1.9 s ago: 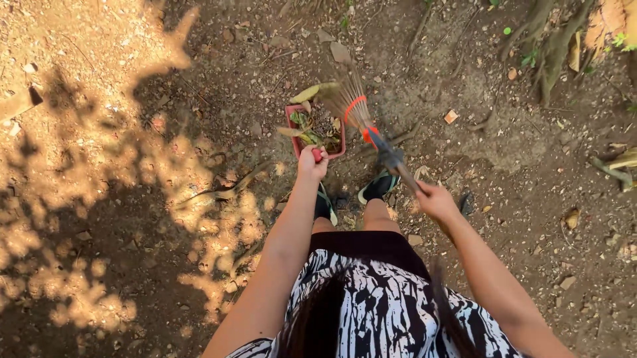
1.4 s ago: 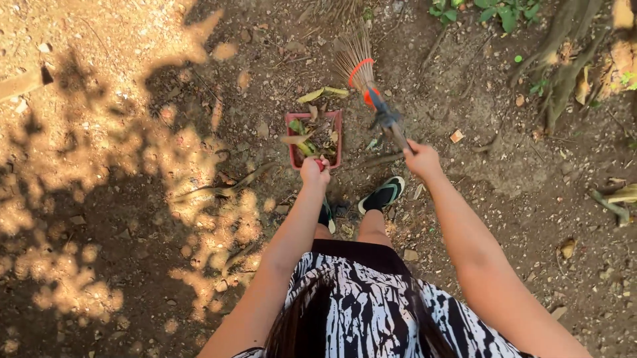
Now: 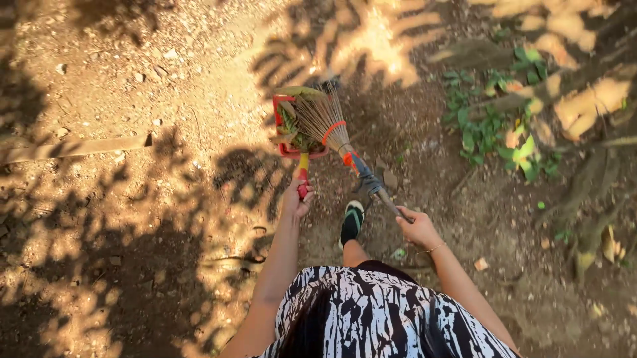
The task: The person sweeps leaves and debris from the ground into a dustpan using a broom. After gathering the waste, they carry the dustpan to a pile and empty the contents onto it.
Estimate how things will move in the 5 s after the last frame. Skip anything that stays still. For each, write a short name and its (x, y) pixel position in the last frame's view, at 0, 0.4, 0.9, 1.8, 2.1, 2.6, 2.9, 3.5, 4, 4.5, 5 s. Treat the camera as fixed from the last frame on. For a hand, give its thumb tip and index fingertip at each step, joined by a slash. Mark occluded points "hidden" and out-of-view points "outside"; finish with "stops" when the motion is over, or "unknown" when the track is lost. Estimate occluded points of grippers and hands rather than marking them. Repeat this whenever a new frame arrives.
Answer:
red dustpan with yellow handle: (300, 127) (270, 68) (249, 13) outside outside outside outside outside outside outside outside
stick broom with orange bands: (350, 158) (327, 88) (306, 36) outside outside outside outside outside outside outside outside
bunch of dry leaves and debris: (294, 125) (264, 68) (244, 15) outside outside outside outside outside outside outside outside
left hand: (304, 178)/(307, 177) (285, 121)/(287, 121) (265, 66)/(267, 68) outside outside outside outside outside outside outside outside
right hand: (397, 219)/(395, 207) (384, 135)/(380, 126) (360, 78)/(358, 71) outside outside outside outside outside outside outside outside

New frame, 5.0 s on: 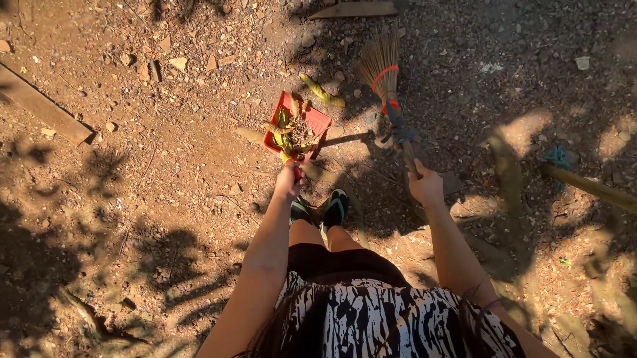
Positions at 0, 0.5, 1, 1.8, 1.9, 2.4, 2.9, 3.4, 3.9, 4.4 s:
red dustpan with yellow handle: (298, 128) (297, 118) (299, 119) (294, 112) (294, 111) (299, 113) (292, 124) (222, 136) (95, 221) (18, 308)
stick broom with orange bands: (390, 106) (357, 141) (370, 130) (370, 67) (364, 87) (367, 83) (348, 133) (283, 135) (175, 197) (92, 245)
bunch of dry leaves and debris: (294, 129) (294, 117) (296, 118) (293, 108) (293, 106) (298, 109) (291, 121) (217, 136) (90, 224) (9, 313)
left hand: (296, 158)/(297, 161) (302, 137)/(304, 140) (306, 141)/(306, 144) (301, 125)/(302, 127) (302, 126)/(302, 129) (302, 131)/(303, 134) (303, 146)/(300, 147) (246, 180)/(246, 178) (149, 249)/(150, 244) (74, 309)/(74, 306)
right hand: (409, 173)/(417, 157) (392, 212)/(395, 196) (385, 191)/(392, 178) (394, 114)/(399, 103) (398, 139)/(400, 127) (414, 143)/(415, 128) (396, 177)/(395, 165) (354, 179)/(352, 161) (267, 226)/(260, 205) (187, 233)/(173, 219)

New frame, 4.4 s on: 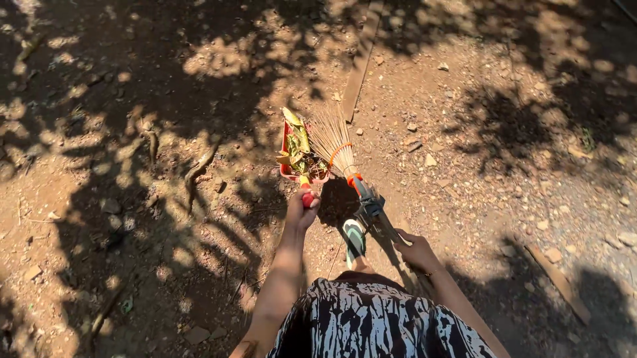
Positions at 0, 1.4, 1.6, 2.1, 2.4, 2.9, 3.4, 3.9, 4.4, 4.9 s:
red dustpan with yellow handle: (304, 154) (104, 76) (81, 56) (13, 14) outside outside outside outside outside outside
stick broom with orange bands: (354, 180) (168, 72) (137, 49) (66, 1) (44, 3) outside outside outside outside outside
bunch of dry leaves and debris: (300, 150) (98, 76) (72, 56) (5, 13) outside outside outside outside outside outside
left hand: (309, 186)/(306, 184) (125, 92)/(128, 95) (100, 71)/(103, 73) (42, 28)/(46, 29) (2, 16)/(5, 17) outside outside outside outside outside
right hand: (394, 243)/(394, 227) (227, 86)/(219, 79) (194, 58)/(188, 56) (123, 3)/(119, 3) (97, 3)/(107, 8) outside outside outside outside outside

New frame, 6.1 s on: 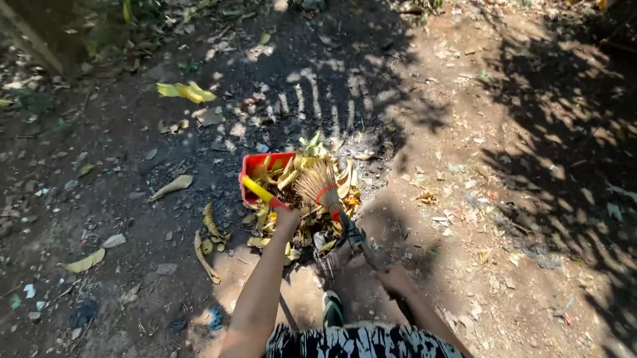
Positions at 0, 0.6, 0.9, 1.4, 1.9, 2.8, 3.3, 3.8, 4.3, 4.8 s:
red dustpan with yellow handle: (267, 180) (268, 106) (293, 123) (340, 168) (434, 274) outside outside outside outside outside
stick broom with orange bands: (337, 214) (357, 180) (360, 185) (404, 218) (471, 343) outside outside outside outside outside
left hand: (297, 209)/(270, 200) (297, 195)/(281, 173) (305, 196)/(286, 178) (326, 188)/(327, 188) (413, 255)/(413, 264) outside outside outside outside outside
right hand: (371, 272)/(382, 282) (373, 235)/(381, 247) (372, 242)/(376, 252) (379, 280)/(379, 296) outside outside outside outside outside outside

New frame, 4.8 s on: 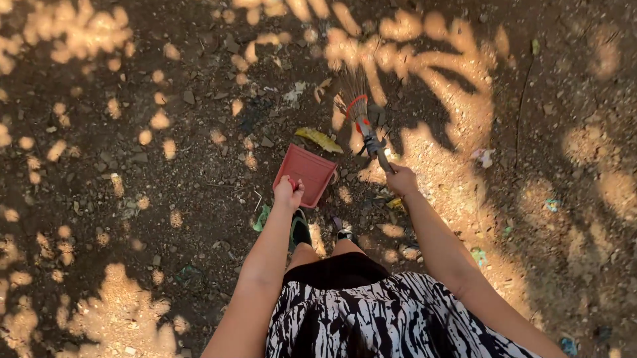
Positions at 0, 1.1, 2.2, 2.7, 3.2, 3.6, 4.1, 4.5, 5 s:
red dustpan with yellow handle: (305, 175) (286, 119) (298, 33) outside outside outside outside outside outside
stick broom with orange bands: (363, 124) (356, 121) (360, 58) outside outside outside outside outside outside
long yellow leaf: (320, 139) (292, 127) (299, 69) outside outside outside outside outside outside
left hand: (287, 177)/(287, 179) (263, 127)/(269, 128) (280, 48)/(284, 52) outside outside outside outside outside outside
right hand: (386, 173)/(388, 164) (370, 187)/(378, 176) (384, 127)/(390, 119) (399, 35)/(404, 27) outside outside outside outside outside

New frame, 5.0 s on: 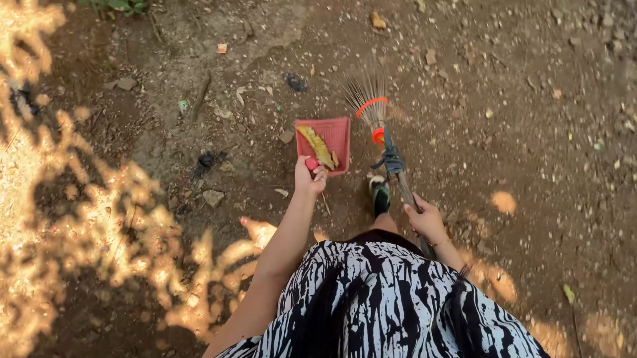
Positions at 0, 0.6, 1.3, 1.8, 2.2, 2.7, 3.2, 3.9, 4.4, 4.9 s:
red dustpan with yellow handle: (322, 146) (376, 118) (394, 102) (395, 77) (405, 77) (404, 82) (391, 76) (371, 64) (368, 60) (358, 50)
stick broom with orange bands: (379, 135) (412, 85) (455, 65) (446, 45) (456, 48) (448, 65) (459, 46) (423, 66) (419, 58) (406, 58)
long yellow leaf: (318, 146) (371, 118) (384, 97) (391, 81) (402, 80) (400, 82) (387, 75) (367, 62) (363, 58) (354, 50)
left hand: (308, 154)/(315, 159) (358, 130)/(367, 136) (397, 106)/(402, 113) (400, 92)/(405, 96) (388, 100)/(398, 102) (387, 95)/(395, 98) (377, 79)/(383, 84) (359, 77)/(365, 79) (360, 71)/(363, 76) (340, 64)/(345, 67)
right hand: (404, 203)/(411, 191) (449, 144)/(449, 148) (486, 128)/(486, 134) (491, 105)/(493, 113) (494, 103)/(501, 113) (480, 112)/(482, 120) (477, 89)/(479, 82) (437, 100)/(438, 96) (436, 99)/(440, 95) (435, 99)/(436, 99)

